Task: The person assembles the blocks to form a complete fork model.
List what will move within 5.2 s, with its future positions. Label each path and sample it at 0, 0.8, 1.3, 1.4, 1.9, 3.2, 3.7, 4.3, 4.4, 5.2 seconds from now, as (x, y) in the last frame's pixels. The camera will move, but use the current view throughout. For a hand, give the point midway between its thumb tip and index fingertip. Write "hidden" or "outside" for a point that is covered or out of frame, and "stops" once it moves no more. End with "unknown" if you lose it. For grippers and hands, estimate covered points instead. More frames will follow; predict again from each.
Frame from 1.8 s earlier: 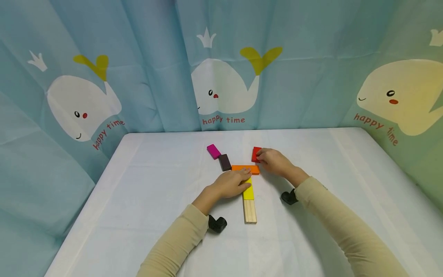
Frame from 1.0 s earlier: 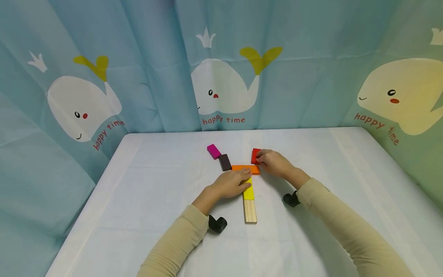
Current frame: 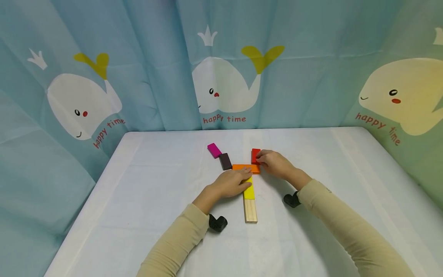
right hand: (268, 163) (267, 164) (268, 165) (268, 165) (268, 165) (267, 164) (264, 168) (256, 178) (255, 180) (253, 181)

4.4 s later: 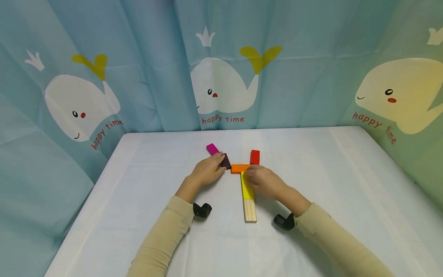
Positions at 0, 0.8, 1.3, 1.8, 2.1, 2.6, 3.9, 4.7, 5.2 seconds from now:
dark brown block: (225, 162) (225, 161) (225, 160) (225, 159) (225, 157) (228, 157) (234, 156) stops

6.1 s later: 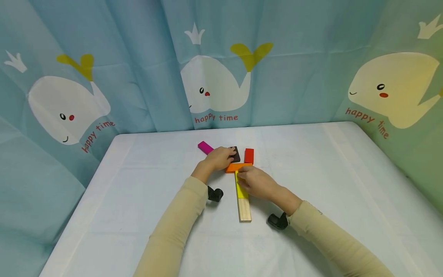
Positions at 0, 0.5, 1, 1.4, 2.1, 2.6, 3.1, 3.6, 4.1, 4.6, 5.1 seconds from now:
left hand: (244, 156) (245, 156) (247, 156) (247, 157) (247, 158) (247, 158) (247, 159) (247, 156) (239, 152) (225, 149) (215, 149)

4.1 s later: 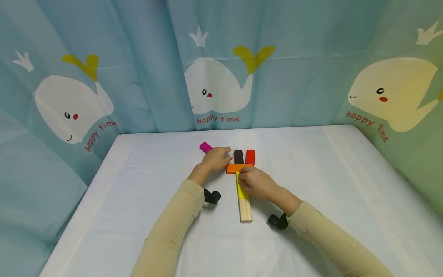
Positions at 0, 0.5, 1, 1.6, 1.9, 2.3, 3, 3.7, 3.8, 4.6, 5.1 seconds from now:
magenta block: (207, 148) (207, 148) (208, 148) (208, 148) (208, 149) (212, 149) (216, 151) (220, 153) stops
left hand: (240, 153) (226, 150) (216, 149) (216, 150) (217, 150) (222, 151) (224, 152) (228, 155) stops

